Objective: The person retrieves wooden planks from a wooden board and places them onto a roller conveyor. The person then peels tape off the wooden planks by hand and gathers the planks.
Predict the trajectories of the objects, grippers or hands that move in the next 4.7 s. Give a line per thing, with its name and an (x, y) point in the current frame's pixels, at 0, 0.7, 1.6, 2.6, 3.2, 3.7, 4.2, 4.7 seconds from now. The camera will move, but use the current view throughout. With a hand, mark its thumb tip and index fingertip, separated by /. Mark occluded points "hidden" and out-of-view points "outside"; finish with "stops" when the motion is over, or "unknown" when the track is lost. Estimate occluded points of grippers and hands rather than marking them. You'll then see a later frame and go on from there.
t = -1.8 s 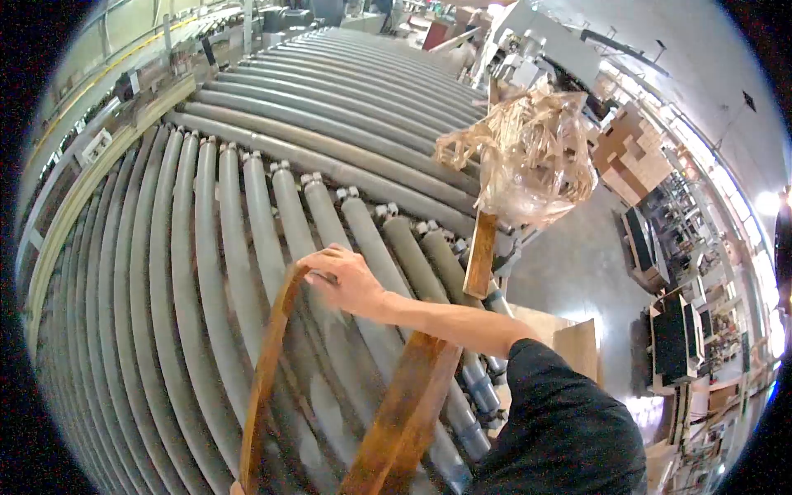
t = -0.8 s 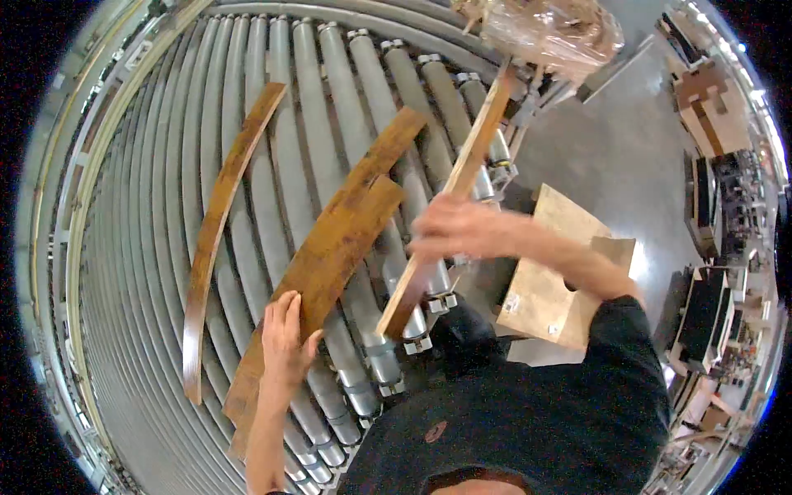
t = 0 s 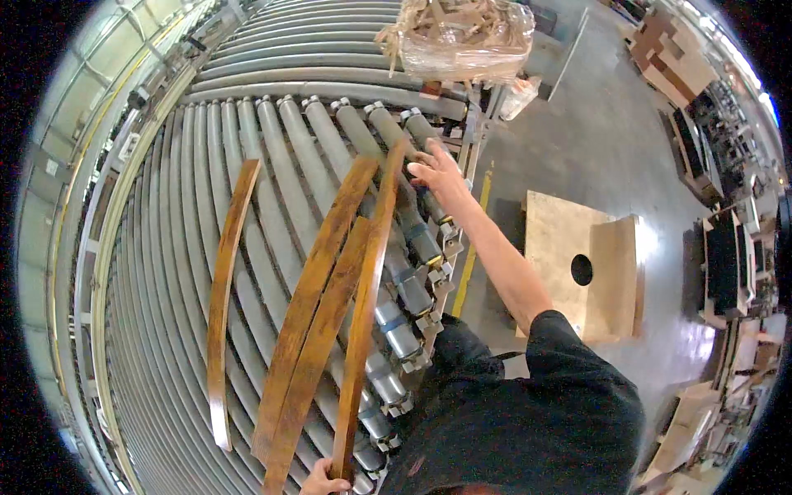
brown wooden plank: (224, 272) (224, 272) (224, 272) (224, 272) (219, 262) (234, 244) (219, 257) (212, 271)
brown wooden plank: (368, 291) (378, 287) (275, 267) (217, 239) (196, 258) (216, 248) (201, 235) (209, 232)
left hand: (347, 485)/(347, 469) (355, 479)/(344, 468) (262, 436)/(233, 409) (224, 371)/(192, 347) (214, 370)/(195, 365) (223, 378)/(200, 367) (209, 357)/(191, 351) (209, 347)/(191, 337)
right hand: (411, 167)/(431, 143) (419, 168)/(421, 151) (355, 124)/(352, 118) (278, 122)/(279, 101) (247, 176)/(253, 155) (260, 178)/(254, 158) (254, 166)/(250, 151) (251, 208)/(233, 184)

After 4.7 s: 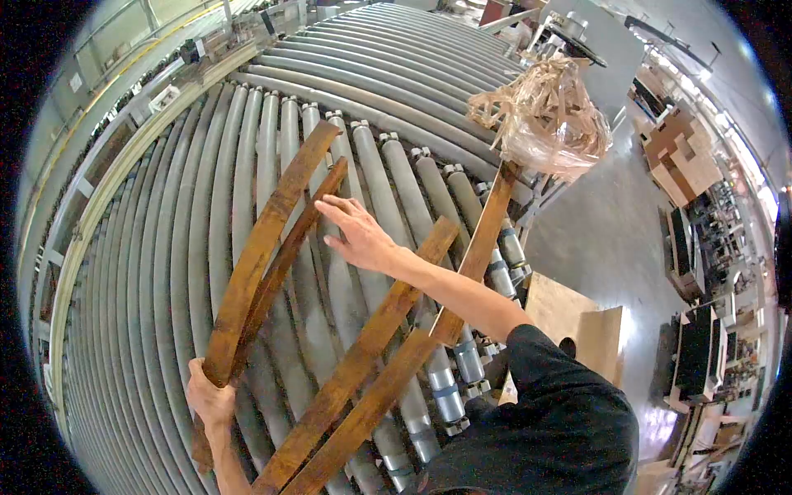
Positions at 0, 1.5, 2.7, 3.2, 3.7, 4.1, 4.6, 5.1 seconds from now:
brown wooden plank: (359, 359) (359, 359) (359, 359) (359, 359) (359, 359) (368, 349) (381, 352) (362, 416)
brown wooden plank: (365, 417) (415, 346) (414, 391) (363, 351) (303, 300) (297, 307) stops
brown wooden plank: (257, 245) (229, 278) stops
left hand: (225, 377)/(205, 362) outside/(340, 457) outside outside/(306, 466) (256, 418)/(250, 408) (340, 432)/(320, 402) (337, 448)/(332, 432) outside
right hand: (331, 239)/(319, 204) (396, 446)/(365, 436) (481, 265)/(481, 244) (441, 222)/(440, 198) (379, 175)/(379, 153) (475, 222)/(478, 203) (456, 232)/(458, 219) (474, 396)/(471, 382)

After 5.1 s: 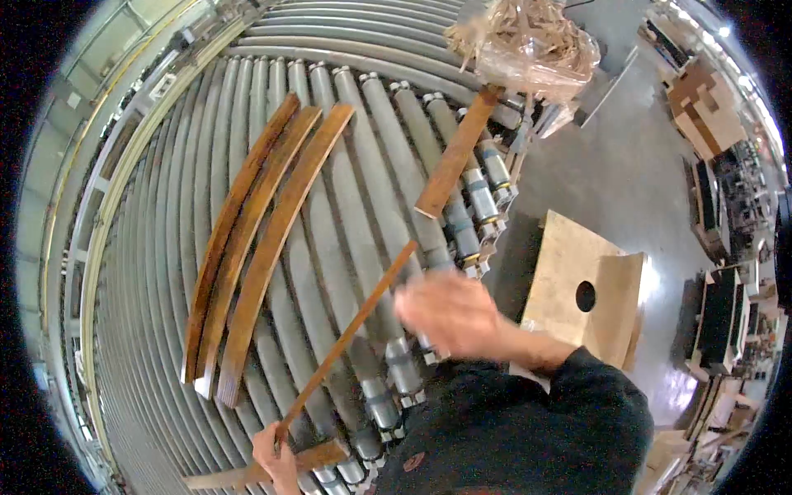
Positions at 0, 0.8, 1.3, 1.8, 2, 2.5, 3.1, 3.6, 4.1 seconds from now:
brown wooden plank: (343, 342) (305, 349) (305, 349) (305, 349) (305, 349) (305, 349) (305, 349) (305, 349) (313, 332)
brown wooden plank: (455, 151) (442, 252) (416, 269) (406, 275) (402, 278) (340, 281) (276, 253) (271, 238) (252, 235)
left hand: (282, 437)/(276, 428) (352, 421)/(338, 381) (339, 446)/(331, 416) (329, 443)/(315, 414) (328, 444)/(313, 415) (295, 452)/(281, 431) (244, 423)/(227, 406) (230, 392)/(215, 384) (321, 371)/(285, 345)
right hand: (415, 305)/(400, 283) (378, 383)/(365, 373) (488, 150)/(490, 131) (494, 157)/(498, 140) (491, 160)/(498, 144) (440, 140)/(448, 119) (351, 119)/(357, 101) (333, 104)/(336, 87) (479, 124)/(495, 128)

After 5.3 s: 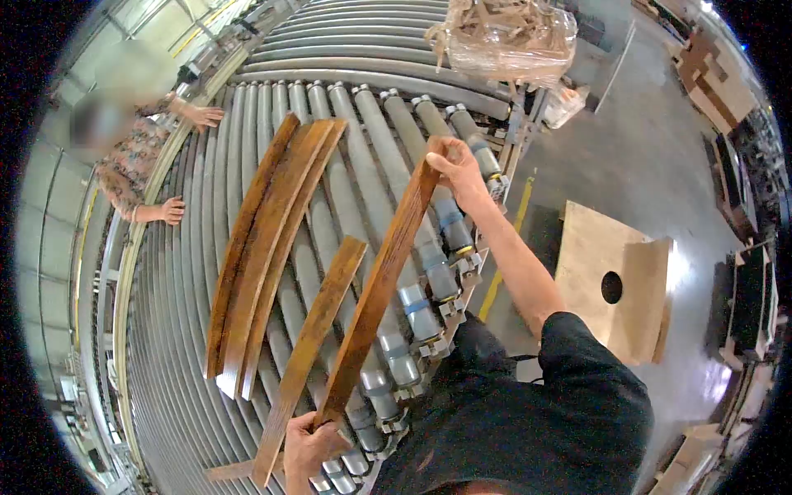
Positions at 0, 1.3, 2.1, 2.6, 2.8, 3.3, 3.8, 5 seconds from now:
brown wooden plank: (306, 349) (306, 349) (320, 324) (305, 308) (306, 309) (321, 297) (327, 319) (328, 312)
brown wooden plank: (382, 277) (327, 321) (332, 322) (335, 275) (334, 279) (332, 299) (340, 295) (342, 283)
brown wooden plank: hidden (441, 124) (441, 124) (442, 111) (408, 192) (353, 301) (349, 285) (343, 270)
left hand: (335, 428)/(336, 424) (296, 436)/(288, 434) (298, 429)/(281, 409) (294, 386)/(268, 363) (302, 387)/(272, 364) (305, 414)/(302, 395) (316, 413)/(299, 396) (319, 405)/(299, 388)
right hand: (431, 158)/(441, 142) (380, 195)/(383, 180) (391, 209)/(382, 189) (450, 159)/(428, 149) (395, 290)/(378, 288) (312, 460)/(306, 458) (368, 336)/(354, 326) (400, 159)/(399, 151)

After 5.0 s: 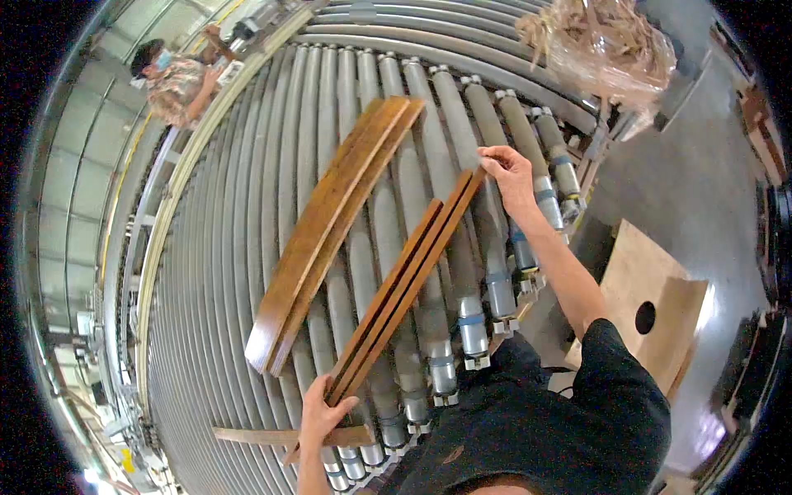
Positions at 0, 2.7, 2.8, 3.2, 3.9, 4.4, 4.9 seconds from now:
brown wooden plank: (377, 307) (322, 358) stops
brown wooden plank: (287, 438) (287, 438) (287, 438) (287, 438) (287, 438) (287, 438) (270, 450)
brown wooden plank: (401, 285) (361, 338) stops
brown wooden plank: (415, 287) hidden (237, 491) (253, 469) (171, 493) (234, 486) (260, 481)
thin brown edge tape strips: hidden hidden (394, 464) (305, 432) (372, 449) (417, 455) (362, 477)

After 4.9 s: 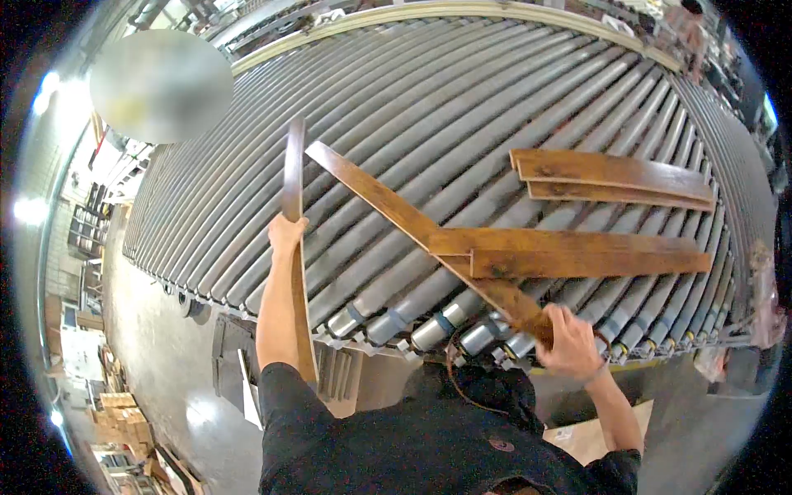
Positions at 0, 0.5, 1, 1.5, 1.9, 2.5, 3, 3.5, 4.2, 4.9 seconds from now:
brown wooden plank: (427, 233) (532, 242) (674, 181) outside (343, 6) (261, 67) (243, 72) (224, 73) (258, 224) (327, 236)
thin brown edge tape strips: (544, 359) (672, 372) (715, 359) (609, 382) (571, 310) (348, 146) (304, 99) (429, 251) (590, 431) (512, 449)
left hand: (304, 219)/(284, 211) (488, 233)/(502, 194) (609, 233)/(626, 156) unknown
right hand: (541, 347)/(549, 314) (648, 322)/(635, 291) (776, 283)/(764, 232) (599, 343)/(584, 347) (573, 304)/(552, 293) (293, 125)/(282, 90) (263, 90)/(267, 80) (392, 263)/(402, 260) (623, 420)/(624, 418) (542, 435)/(539, 434)

